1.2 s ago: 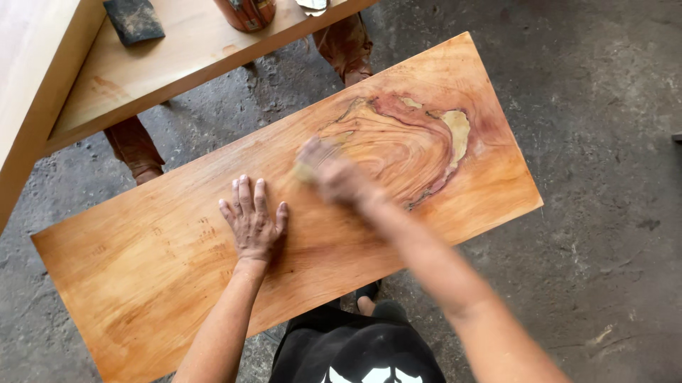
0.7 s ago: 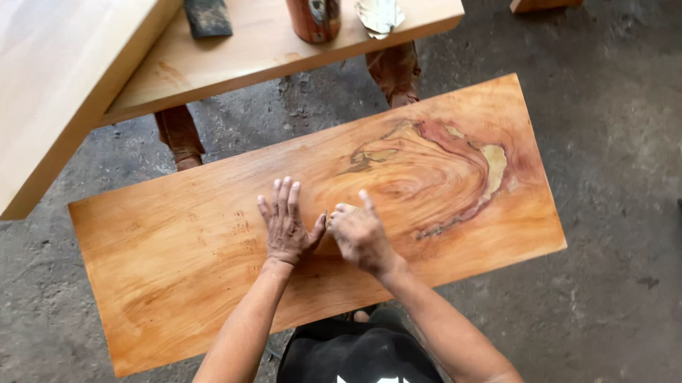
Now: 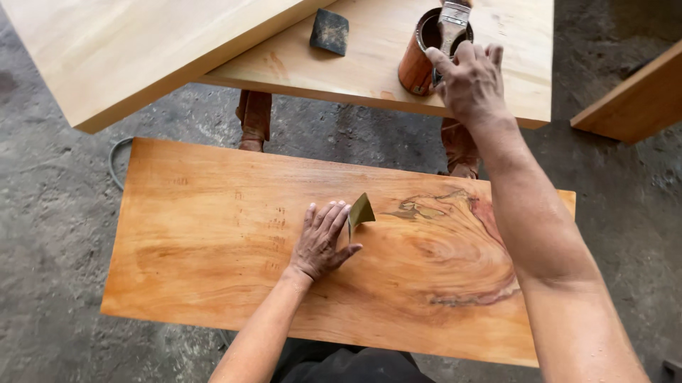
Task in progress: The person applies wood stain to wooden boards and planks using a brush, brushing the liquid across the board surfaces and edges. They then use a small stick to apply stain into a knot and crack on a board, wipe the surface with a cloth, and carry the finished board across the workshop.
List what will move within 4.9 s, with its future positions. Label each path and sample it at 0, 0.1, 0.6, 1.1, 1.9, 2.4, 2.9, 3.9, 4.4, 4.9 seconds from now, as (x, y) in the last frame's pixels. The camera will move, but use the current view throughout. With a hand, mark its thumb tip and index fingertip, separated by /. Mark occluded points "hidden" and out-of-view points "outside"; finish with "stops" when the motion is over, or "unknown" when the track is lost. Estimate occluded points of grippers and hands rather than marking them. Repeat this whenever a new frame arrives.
olive sandpaper piece: (360, 212) (362, 211) (362, 231) (297, 304) (296, 316) (301, 312) (298, 313) (487, 89) (472, 74) (472, 74)
paintbrush: (452, 26) (450, 24) (577, 172) (416, 339) (501, 301) (537, 255) (578, 294) (581, 355) (511, 93) (476, 67)
left hand: (362, 244)/(348, 201) (356, 234)/(349, 204) (333, 227)/(341, 212) (288, 319)/(294, 308) (287, 333)/(285, 329) (291, 328)/(289, 326) (291, 329)/(288, 329) (489, 105)/(483, 125) (342, 306)/(343, 297) (225, 353)/(223, 345)
right hand: (439, 80)/(433, 50) (433, 65)/(431, 51) (605, 162)/(606, 165) (429, 347)/(430, 344) (522, 293)/(524, 290) (543, 253)/(543, 249) (549, 292)/(548, 290) (566, 365)/(577, 358) (498, 124)/(499, 113) (409, 140)/(414, 128)

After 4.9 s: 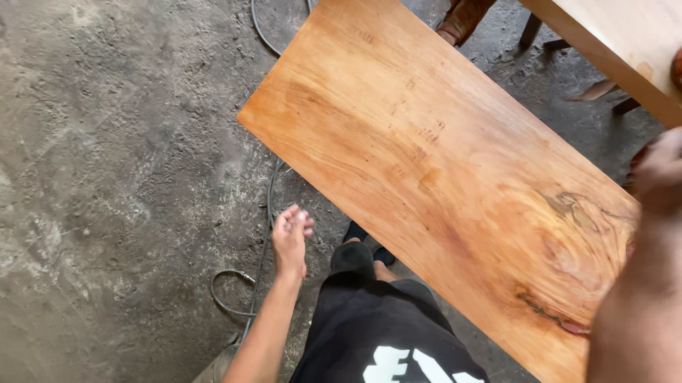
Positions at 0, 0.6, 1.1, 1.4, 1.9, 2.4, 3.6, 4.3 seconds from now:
orange wooden board with knot: (469, 181) (453, 175) (462, 180) (464, 208) (510, 356) outside outside outside
left hand: (300, 216)/(298, 208) (336, 198)/(357, 203) (326, 208)/(355, 195) (330, 194)/(357, 184) (354, 182)/(385, 176) (541, 295)/(574, 286) outside outside
right hand: (626, 135)/(644, 125) (495, 103)/(511, 118) (523, 140)/(539, 162) (510, 206)/(569, 208) outside outside outside outside

